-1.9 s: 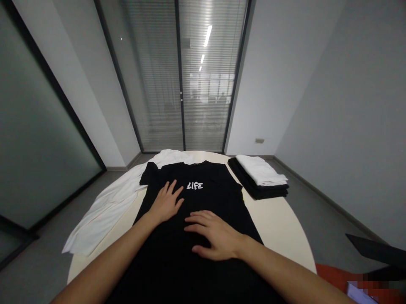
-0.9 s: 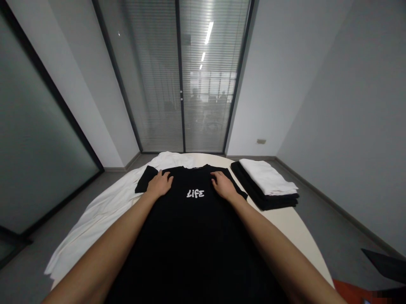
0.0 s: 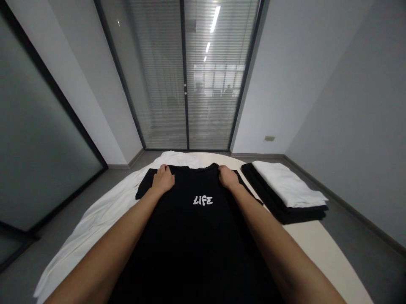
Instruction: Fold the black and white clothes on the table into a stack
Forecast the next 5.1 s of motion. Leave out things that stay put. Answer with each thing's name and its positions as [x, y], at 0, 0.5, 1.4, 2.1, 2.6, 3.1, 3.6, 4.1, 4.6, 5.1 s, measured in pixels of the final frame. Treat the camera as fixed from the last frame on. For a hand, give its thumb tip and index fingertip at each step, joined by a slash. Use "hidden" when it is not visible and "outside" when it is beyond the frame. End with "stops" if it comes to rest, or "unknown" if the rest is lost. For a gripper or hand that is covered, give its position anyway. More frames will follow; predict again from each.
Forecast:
black T-shirt with white and yellow print: [195, 236] [197, 235] [199, 244] [198, 240] [197, 241] [198, 243] [196, 246] [195, 248] [195, 251] [195, 254]
left hand: [173, 175]/[169, 169] [191, 187]/[187, 176] [208, 207]/[201, 192] [214, 216]/[212, 198] [214, 216]/[211, 198] unknown
right hand: [221, 174]/[217, 170] [205, 180]/[210, 173] [214, 193]/[216, 185] [241, 190]/[238, 184] [239, 190]/[244, 188] [240, 190]/[243, 182] [221, 208]/[216, 186] [216, 222]/[219, 214] [218, 239]/[226, 234] [226, 245]/[229, 250]

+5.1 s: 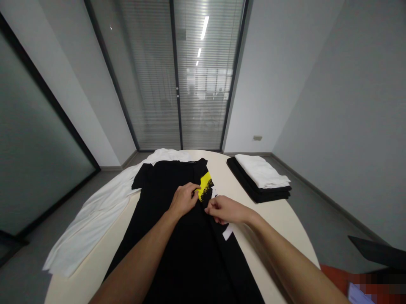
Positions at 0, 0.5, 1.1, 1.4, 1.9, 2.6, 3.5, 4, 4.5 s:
right hand: [208, 214]/[210, 218] [214, 232]/[207, 231] [208, 229]/[200, 226] [201, 254]/[194, 249] [213, 262]/[200, 256] [219, 295]/[211, 293] outside/[201, 302] outside [200, 263]/[197, 261]

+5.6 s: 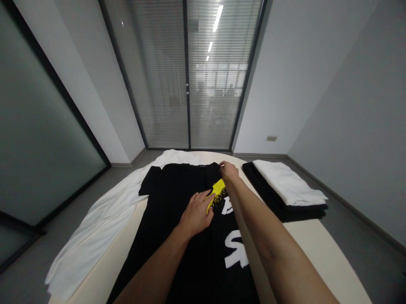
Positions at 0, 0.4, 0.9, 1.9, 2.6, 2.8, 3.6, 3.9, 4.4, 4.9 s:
black T-shirt with white and yellow print: [190, 235] [190, 235] [190, 237] [187, 238] [187, 238] [187, 238] [187, 240] [187, 241] [187, 240] [186, 243]
left hand: [210, 208]/[216, 195] [211, 204]/[214, 193] [210, 204]/[212, 191] [202, 198]/[203, 189] [149, 178]/[146, 173] [150, 179]/[148, 176] unknown
right hand: [223, 167]/[220, 166] [220, 162]/[216, 161] [207, 167]/[210, 167] [205, 170]/[208, 168] [200, 173]/[202, 174] [200, 173]/[202, 175] [200, 173]/[202, 175] [198, 175]/[199, 173] [157, 197]/[160, 185] unknown

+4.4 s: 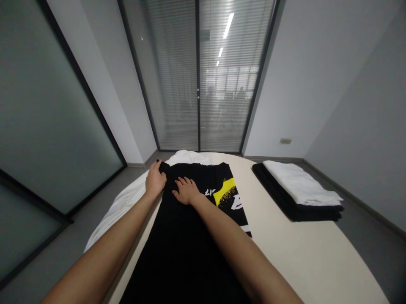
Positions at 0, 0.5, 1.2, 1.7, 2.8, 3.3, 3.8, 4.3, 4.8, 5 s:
black T-shirt with white and yellow print: [199, 231] [198, 232] [196, 232] [193, 231] [196, 234] [197, 234] [204, 234] [213, 233] stops
left hand: [162, 172]/[162, 160] [175, 180]/[176, 170] [165, 194]/[169, 190] [164, 195]/[169, 192] [170, 192]/[167, 191] [185, 198]/[177, 197] [196, 213]/[195, 206] [208, 209]/[207, 205] [214, 225]/[215, 217] [212, 221]/[214, 218]

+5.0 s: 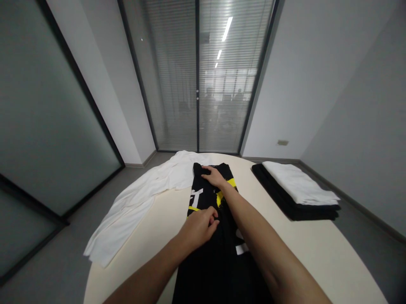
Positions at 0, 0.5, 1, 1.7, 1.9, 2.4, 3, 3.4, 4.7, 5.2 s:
black T-shirt with white and yellow print: [216, 232] [216, 231] [214, 227] [214, 228] [215, 229] [215, 228] [216, 230] [216, 231] [216, 232] [223, 220]
left hand: [215, 221]/[216, 218] [202, 208]/[203, 199] [192, 200]/[196, 193] [192, 200]/[195, 191] [192, 200]/[195, 190] [192, 200]/[194, 191] [208, 218]/[212, 203] [209, 223]/[211, 205] [202, 176]/[203, 173] [211, 174]/[209, 163]
right hand: [203, 175]/[201, 167] [210, 169]/[209, 164] [195, 167]/[199, 167] [194, 169]/[195, 166] [193, 170]/[193, 170] [197, 168]/[196, 167] [211, 168]/[210, 166] [210, 170]/[209, 167] [234, 178]/[229, 169] [242, 170]/[240, 160]

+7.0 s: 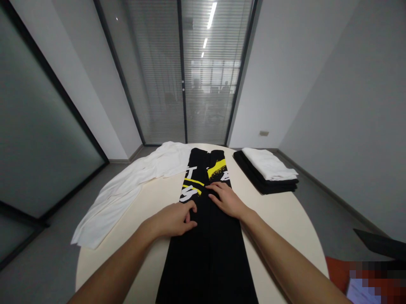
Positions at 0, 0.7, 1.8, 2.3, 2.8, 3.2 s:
black T-shirt with white and yellow print: [207, 207] [208, 207] [207, 208] [208, 224] [210, 218] [211, 213]
left hand: [196, 226]/[197, 217] [203, 240]/[208, 233] [194, 216]/[192, 214] [197, 212]/[190, 215] [195, 200]/[193, 207] [189, 195]/[196, 206]
right hand: [210, 195]/[206, 187] [212, 198]/[207, 193] outside/[201, 276] outside unknown

